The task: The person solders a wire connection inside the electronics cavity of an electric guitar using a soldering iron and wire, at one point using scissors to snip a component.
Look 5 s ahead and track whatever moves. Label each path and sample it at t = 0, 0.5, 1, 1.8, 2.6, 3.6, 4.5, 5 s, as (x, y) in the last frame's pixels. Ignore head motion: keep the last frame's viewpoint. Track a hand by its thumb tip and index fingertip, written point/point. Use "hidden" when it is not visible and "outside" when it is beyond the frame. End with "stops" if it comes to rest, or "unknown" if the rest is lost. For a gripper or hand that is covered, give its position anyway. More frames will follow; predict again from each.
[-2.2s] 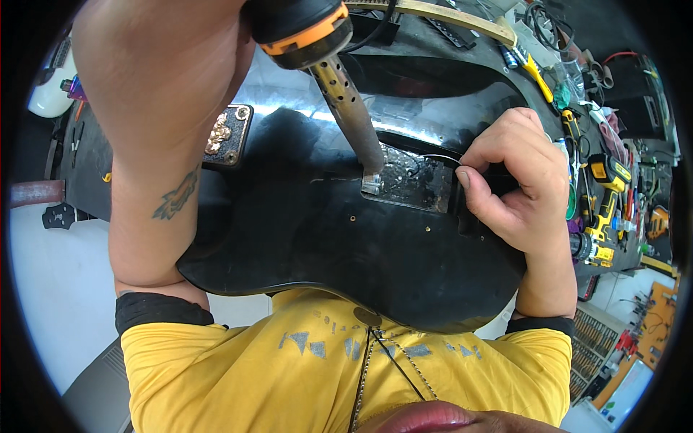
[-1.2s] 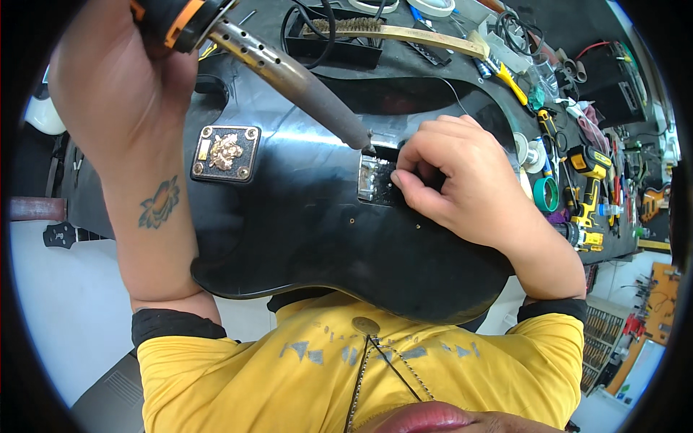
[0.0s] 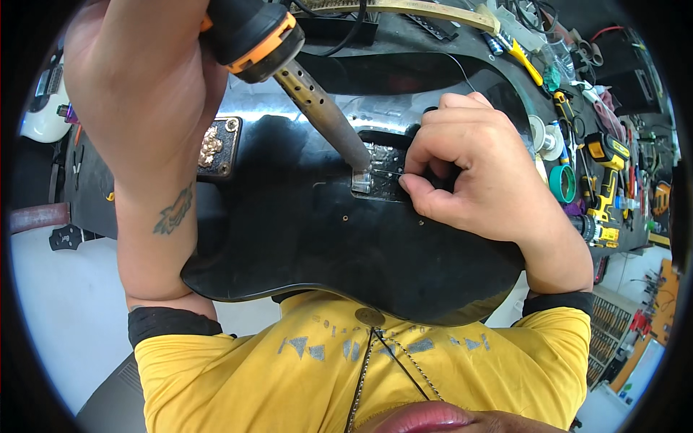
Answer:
black and orange soldering iron: (276, 60) (204, 21) outside (445, 93) (392, 65) (317, 24) (384, 63) (396, 62)
thin black wire: (390, 173) (389, 172) (399, 164) (398, 164) (398, 163) hidden (400, 162) (397, 162)

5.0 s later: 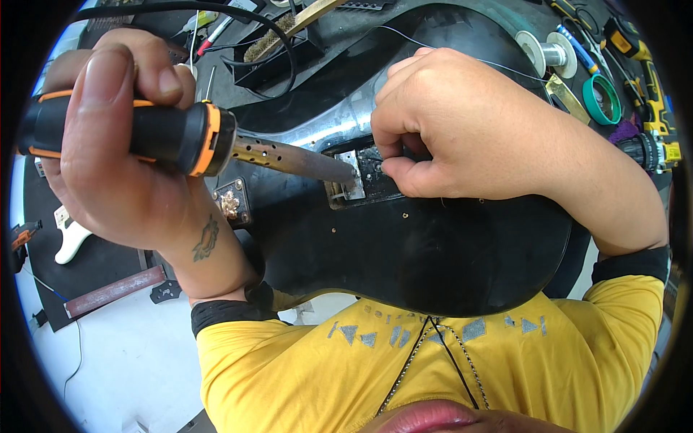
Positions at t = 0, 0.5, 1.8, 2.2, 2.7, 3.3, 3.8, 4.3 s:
black and orange soldering iron: (225, 143) (230, 140) (174, 152) (167, 149) (220, 140) (229, 139) stops
thin black wire: (372, 160) (372, 160) (365, 166) (367, 173) stops
left hand: (95, 89)/(118, 62) (103, 74)/(127, 57) (60, 108)/(68, 94) (47, 113)/(61, 100) (99, 76)/(118, 66) (108, 74)/(126, 54) (106, 81)/(125, 56) (101, 81)/(122, 54)

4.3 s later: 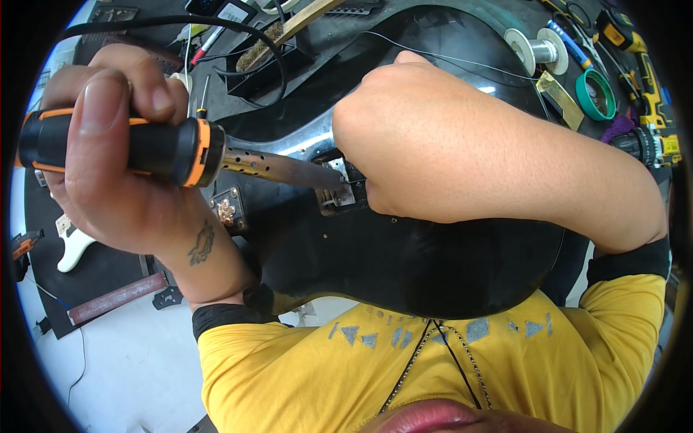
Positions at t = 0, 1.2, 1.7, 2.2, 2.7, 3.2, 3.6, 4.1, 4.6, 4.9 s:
black and orange soldering iron: (217, 155) (220, 151) (219, 152) (195, 155) (214, 149) stops
left hand: (95, 105)/(112, 78) (99, 98)/(120, 64) (101, 100)/(121, 66) (81, 108)/(93, 98) (100, 96)/(117, 71) (100, 97)/(118, 75) stops

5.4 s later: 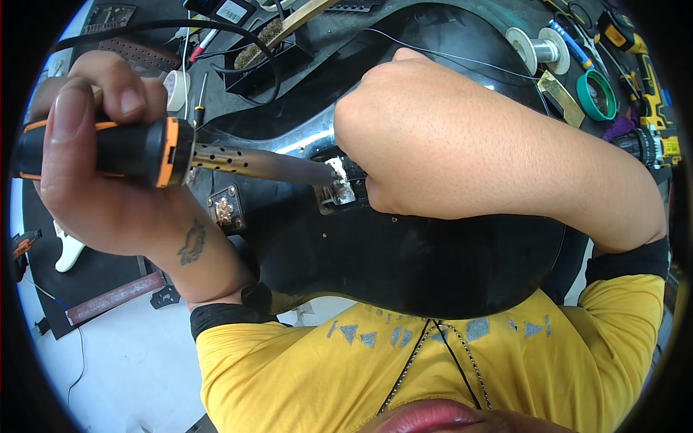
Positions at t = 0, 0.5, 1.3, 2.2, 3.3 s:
black and orange soldering iron: (186, 154) (182, 155) (176, 157) (128, 177) (127, 170)
left hand: (70, 115)/(86, 94) (66, 121)/(81, 108) (64, 124)/(73, 113) unknown
right hand: (391, 162)/(400, 155) (391, 161)/(402, 156) (393, 160)/(404, 154) (386, 164)/(391, 155) (376, 168)/(383, 163)

